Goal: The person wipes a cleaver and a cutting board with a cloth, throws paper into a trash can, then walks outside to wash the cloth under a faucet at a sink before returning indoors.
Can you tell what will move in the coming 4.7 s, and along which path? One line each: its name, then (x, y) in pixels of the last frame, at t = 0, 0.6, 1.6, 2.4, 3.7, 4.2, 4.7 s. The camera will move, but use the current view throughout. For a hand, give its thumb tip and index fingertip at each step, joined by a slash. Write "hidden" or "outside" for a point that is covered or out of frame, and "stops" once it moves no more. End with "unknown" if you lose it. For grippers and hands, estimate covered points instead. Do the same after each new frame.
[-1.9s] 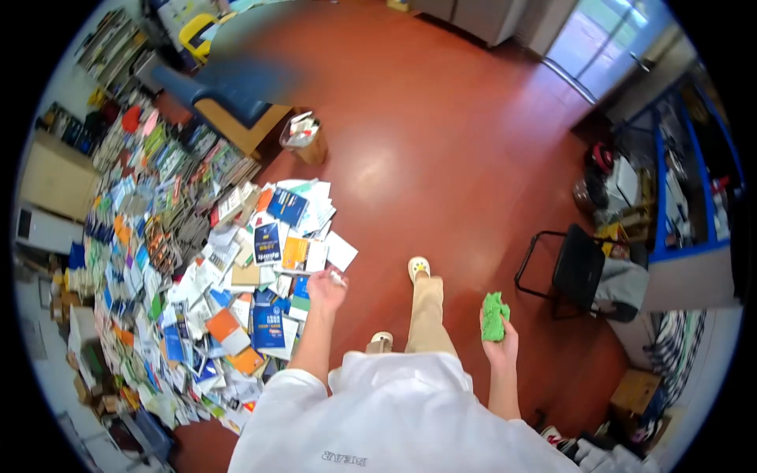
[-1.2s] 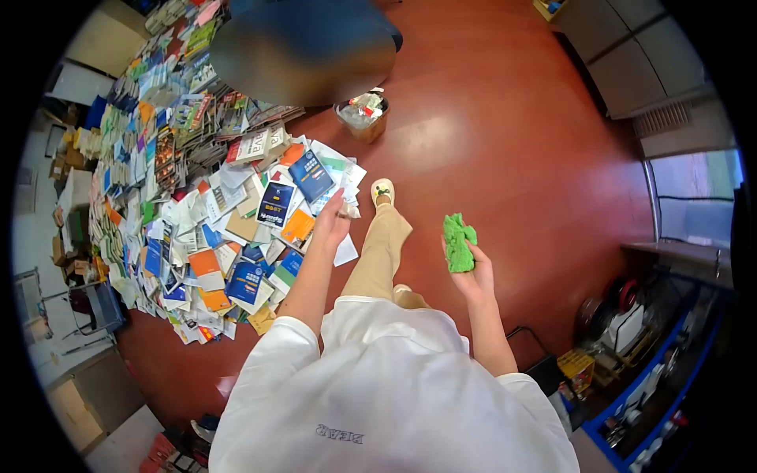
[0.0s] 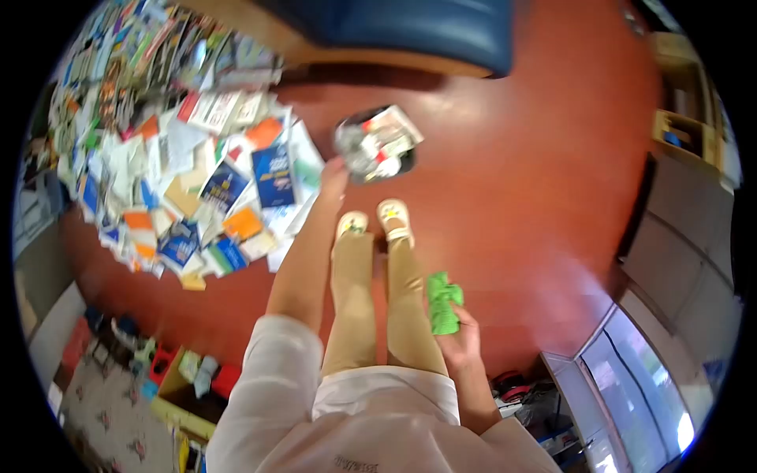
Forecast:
green cloth: (444, 303) (413, 413) (187, 424) (112, 390) (44, 319) (31, 288) hidden
left hand: (348, 168)/(350, 159) (301, 384)/(305, 388) (269, 439)/(273, 442) (202, 412)/(208, 413) (69, 330)/(72, 332) (71, 315)/(73, 316) (60, 297)/(60, 297)
right hand: (452, 306)/(446, 289) (425, 423)/(404, 383) (181, 425)/(181, 417) (109, 390)/(111, 387) (43, 319)/(44, 317) (29, 287)/(31, 286) unknown

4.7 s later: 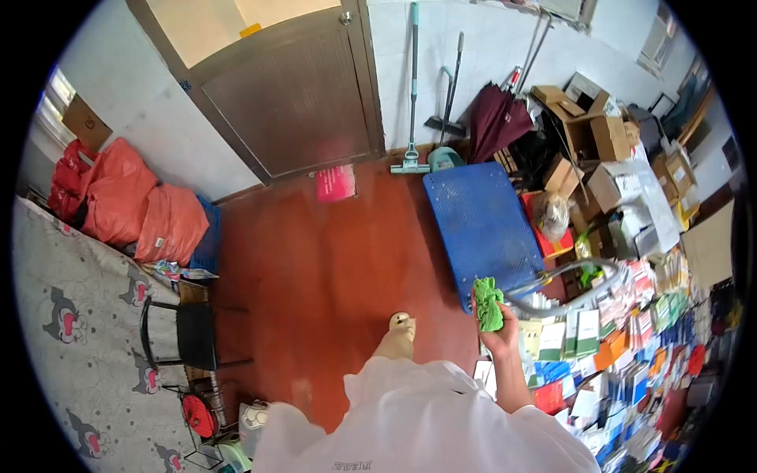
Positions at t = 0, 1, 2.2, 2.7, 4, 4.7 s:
green cloth: (487, 304) (465, 93) (409, 70) (355, 76) (305, 23) (333, 18)
brown door with a cream panel: (270, 73) outside (249, 69) (221, 107) (190, 105) hidden
left hand: (316, 374)/(318, 378) (357, 15)/(344, 15) (324, 103)/(321, 105) (276, 152)/(271, 155) (275, 100)/(279, 101) (275, 35)/(278, 36)
right hand: (499, 302)/(486, 289) (471, 90)/(463, 90) (412, 65)/(403, 70) (357, 71)/(349, 78) (306, 21)/(303, 24) (335, 16)/(334, 17)

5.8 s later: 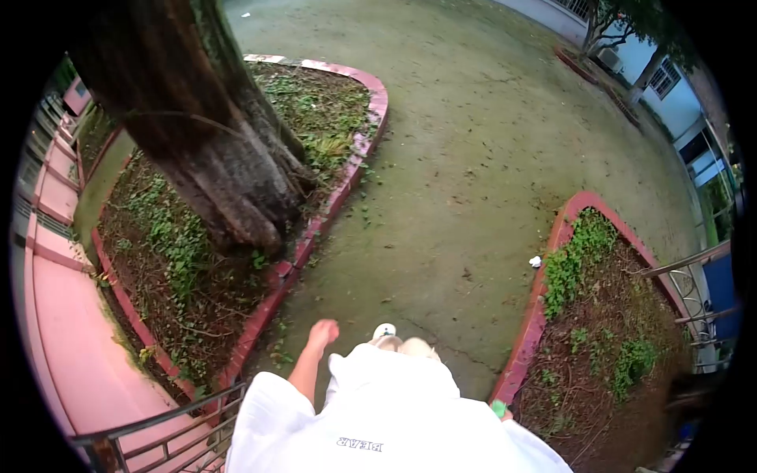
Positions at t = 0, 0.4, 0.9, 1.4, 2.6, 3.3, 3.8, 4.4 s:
green cloth: (499, 409) (527, 285) (498, 117) (501, 103) (395, 9) outside outside outside
left hand: (335, 313)/(341, 315) (368, 214)/(372, 218) (378, 180)/(381, 184) (406, 57)/(408, 60) (358, 26)/(359, 27) (314, 8)/(316, 9) (298, 7)/(299, 7) (256, 7)/(257, 8)
right hand: (507, 404)/(503, 400) (536, 288)/(532, 286) (505, 121)/(501, 119) (497, 98)/(494, 99) (397, 8)/(394, 9) (367, 0)/(365, 0) outside outside

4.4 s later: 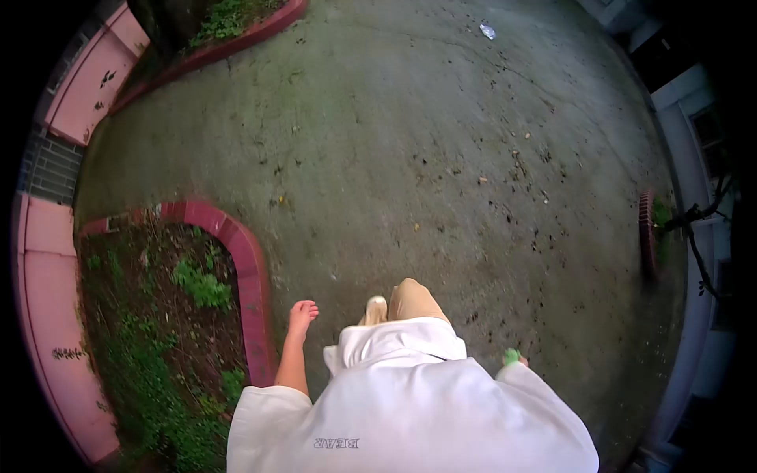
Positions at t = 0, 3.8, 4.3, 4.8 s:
green cloth: (511, 357) hidden hidden outside

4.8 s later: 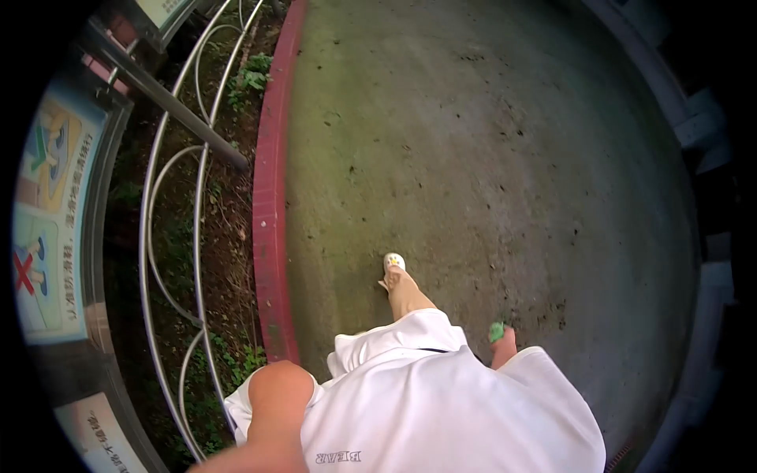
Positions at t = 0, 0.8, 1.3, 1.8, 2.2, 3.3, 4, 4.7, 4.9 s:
green cloth: (497, 332) (487, 120) outside outside outside outside outside outside outside
right hand: (503, 302)/(497, 301) (487, 107)/(489, 116) outside outside outside outside outside outside outside

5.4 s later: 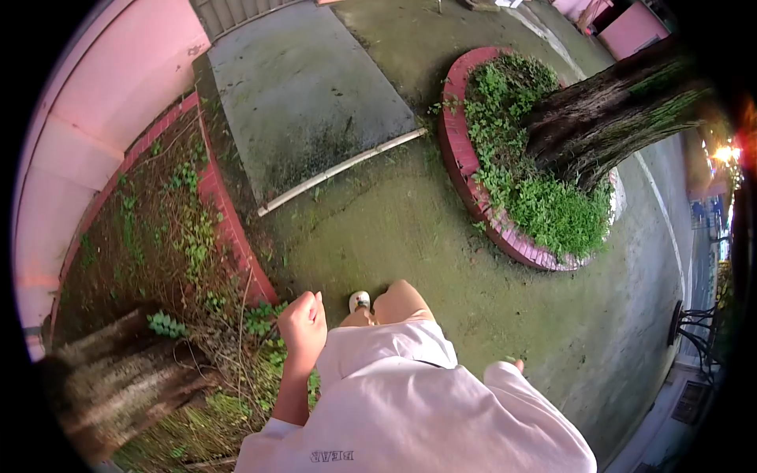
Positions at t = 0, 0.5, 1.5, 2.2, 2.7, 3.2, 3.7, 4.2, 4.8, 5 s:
green cloth: (512, 361) (465, 142) (493, 42) (512, 12) (539, 9) outside outside outside outside outside
left hand: (321, 299)/(309, 317) (380, 50)/(371, 49) outside outside outside outside outside outside outside outside
right hand: (506, 329)/(501, 326) (468, 145)/(466, 145) (498, 42)/(496, 41) (515, 12)/(514, 13) (542, 10)/(541, 9) outside outside outside outside outside

